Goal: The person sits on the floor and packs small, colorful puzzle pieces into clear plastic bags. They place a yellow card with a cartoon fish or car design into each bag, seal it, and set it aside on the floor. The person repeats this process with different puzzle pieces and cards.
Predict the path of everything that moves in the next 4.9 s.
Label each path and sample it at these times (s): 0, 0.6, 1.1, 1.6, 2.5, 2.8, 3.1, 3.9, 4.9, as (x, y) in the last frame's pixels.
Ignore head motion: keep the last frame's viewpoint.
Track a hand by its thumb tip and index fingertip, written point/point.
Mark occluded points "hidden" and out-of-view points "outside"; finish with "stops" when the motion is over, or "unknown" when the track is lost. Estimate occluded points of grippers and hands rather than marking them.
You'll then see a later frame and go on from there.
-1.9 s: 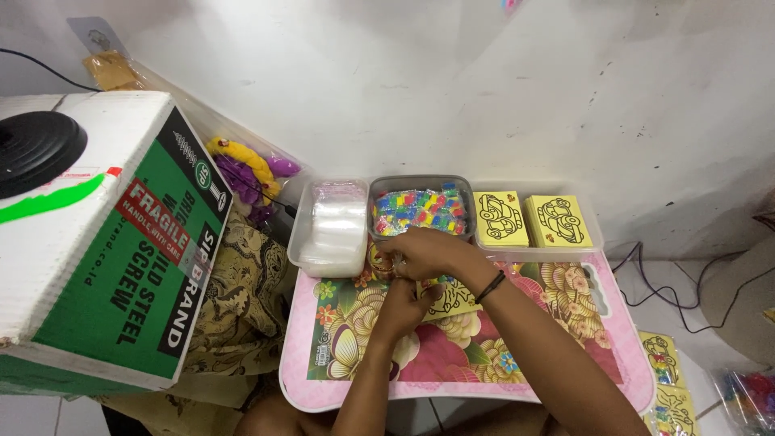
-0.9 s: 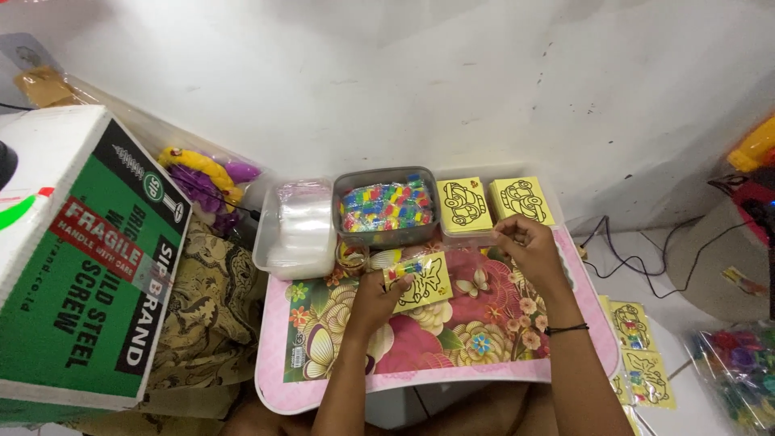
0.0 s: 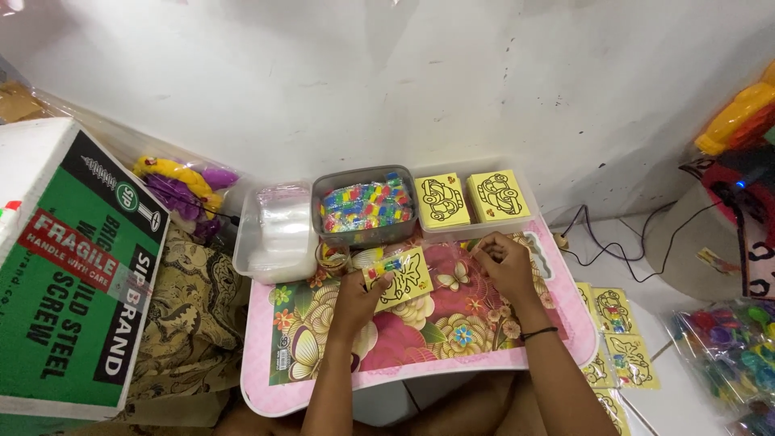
yellow fish card with a small colorful packet: (398, 279) (400, 279) (400, 278) (399, 280) (399, 283) (399, 280) (408, 284) (421, 286) (421, 289)
clear plastic bag: (448, 257) (447, 257) (446, 257) (444, 257) (442, 268) (445, 267) (456, 269) (472, 276) (468, 284)
left hand: (389, 274)/(388, 289) (389, 274)/(388, 291) (392, 273)/(387, 295) (388, 275)/(390, 289) (392, 278)/(390, 290) (389, 277)/(387, 286) (395, 277)/(395, 284) (413, 288)/(407, 271) (417, 291)/(412, 275)
right hand: (476, 252)/(477, 252) (479, 249)/(477, 248) (476, 248)/(474, 246) (465, 259)/(469, 238) (451, 272)/(452, 266) (456, 265)/(456, 263) (453, 269)/(450, 267) (437, 287)/(431, 283) (435, 293)/(432, 286)

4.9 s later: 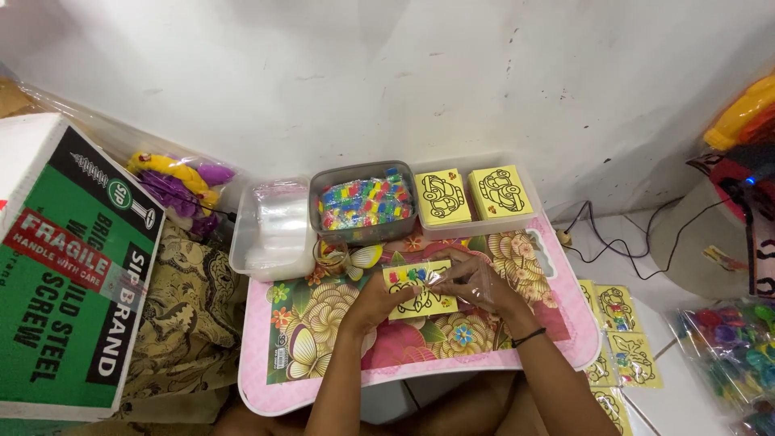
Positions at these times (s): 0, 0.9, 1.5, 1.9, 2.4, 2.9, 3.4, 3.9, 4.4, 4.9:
right hand: (434, 292)/(431, 285) (439, 274)/(441, 267) (438, 284)/(436, 276) (440, 285)/(436, 280) (432, 298)/(425, 277) (429, 306)/(421, 275) (428, 297)/(424, 275) (432, 305)/(423, 274) (434, 303)/(427, 283) (433, 300)/(424, 286)

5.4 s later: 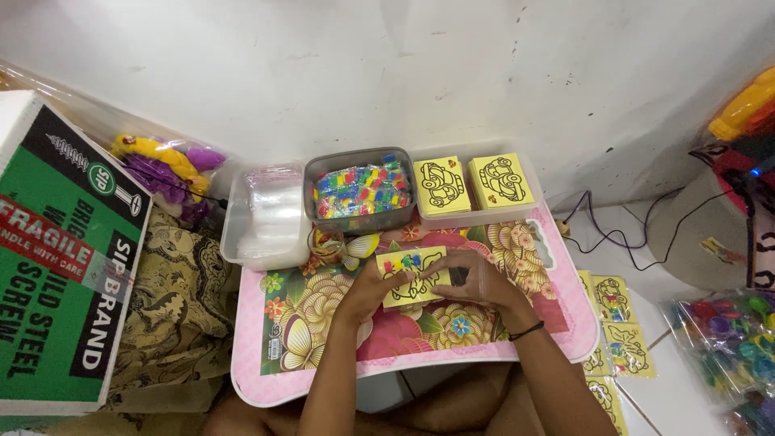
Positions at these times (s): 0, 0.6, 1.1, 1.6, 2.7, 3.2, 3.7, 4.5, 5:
clear plastic bag: (453, 275) (453, 274) (452, 273) (453, 270) (451, 271) (449, 273) (445, 271) (441, 273) (428, 263)
left hand: (410, 276)/(403, 257) (412, 275)/(402, 256) (413, 276)/(406, 257) (414, 279)/(407, 261) (415, 282)/(411, 266) (417, 278)/(416, 266) (419, 287)/(415, 264) (418, 288)/(416, 263) (411, 277)/(408, 257)
right hand: (433, 290)/(424, 275) (432, 298)/(425, 276) (436, 283)/(428, 280) (438, 272)/(433, 268) (437, 278)/(435, 239) (437, 277)/(434, 237) (439, 278)/(431, 234) (427, 285)/(430, 224) (455, 242)/(449, 220)

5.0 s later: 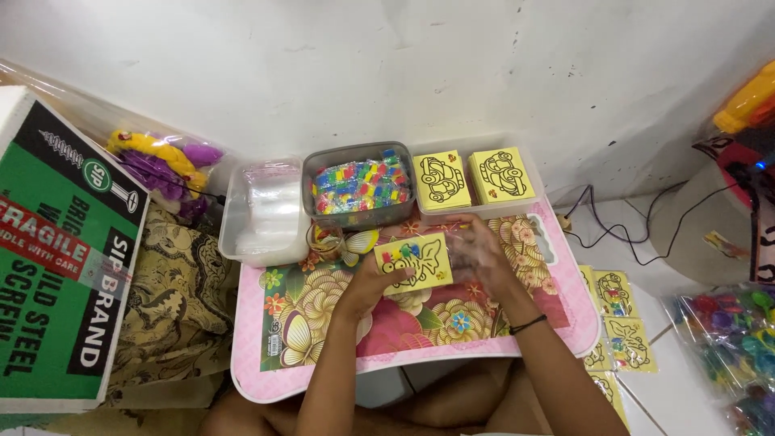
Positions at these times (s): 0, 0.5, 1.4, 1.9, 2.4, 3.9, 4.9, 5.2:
left hand: (411, 273)/(408, 253) (403, 262)/(398, 245) (401, 250)/(403, 233) (403, 258)/(383, 222) (400, 253)/(383, 220) (395, 248)/(397, 240) (400, 250)/(402, 250) (397, 246)/(400, 255)
right hand: (454, 237)/(448, 216) (473, 225)/(474, 238) (449, 247)/(449, 239) (441, 252)/(439, 232) (440, 251)/(438, 231) (443, 245)/(440, 242) (451, 236)/(445, 235) (446, 242)/(444, 236)

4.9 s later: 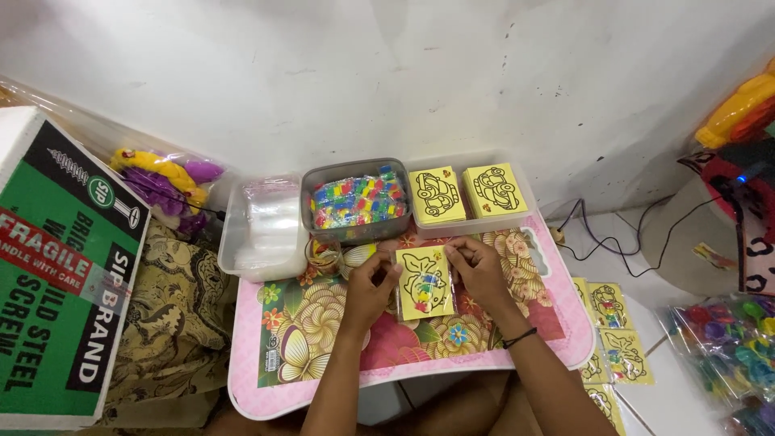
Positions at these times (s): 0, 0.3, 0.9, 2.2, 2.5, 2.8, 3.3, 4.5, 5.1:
yellow fish card with a small colorful packet: (425, 282) (422, 278) (433, 264) (658, 400) (650, 400) (652, 396) (647, 401) stops
clear plastic bag: (425, 282) (422, 278) (433, 264) (658, 400) (650, 400) (652, 396) (647, 401) stops
left hand: (398, 265)/(400, 264) (396, 261)/(399, 270) (395, 265)/(402, 276) (409, 268)/(408, 275) (402, 269)/(401, 278) (405, 269)/(401, 278) (400, 272)/(397, 277) (415, 275)/(407, 282) (413, 275)/(407, 279)
right hand: (449, 250)/(443, 249) (443, 257)/(441, 251) (455, 244)/(453, 247) (698, 389)/(696, 394) (686, 401)/(695, 392) (673, 412)/(695, 405) (664, 426)/(690, 413) (654, 414)/(693, 412) (653, 414)/(697, 410)

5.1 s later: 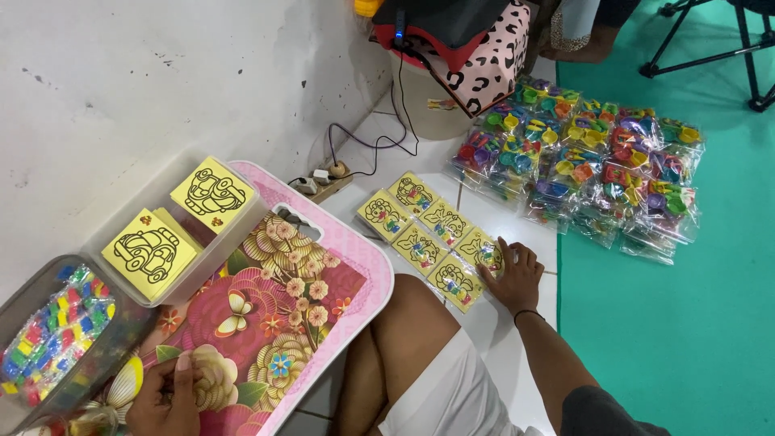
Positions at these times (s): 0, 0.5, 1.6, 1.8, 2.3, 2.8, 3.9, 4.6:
left hand: (184, 362)/(188, 367) (183, 363)/(187, 368) (182, 368)/(186, 375) (176, 384)/(181, 384) (159, 405)/(173, 401) outside/(124, 422) outside outside
right hand: (479, 267)/(501, 239) (480, 267)/(496, 240) (483, 266)/(495, 244) (485, 256)/(496, 234) (321, 270)/(313, 249) outside/(202, 414) (140, 384)/(146, 369) (133, 383)/(140, 369)

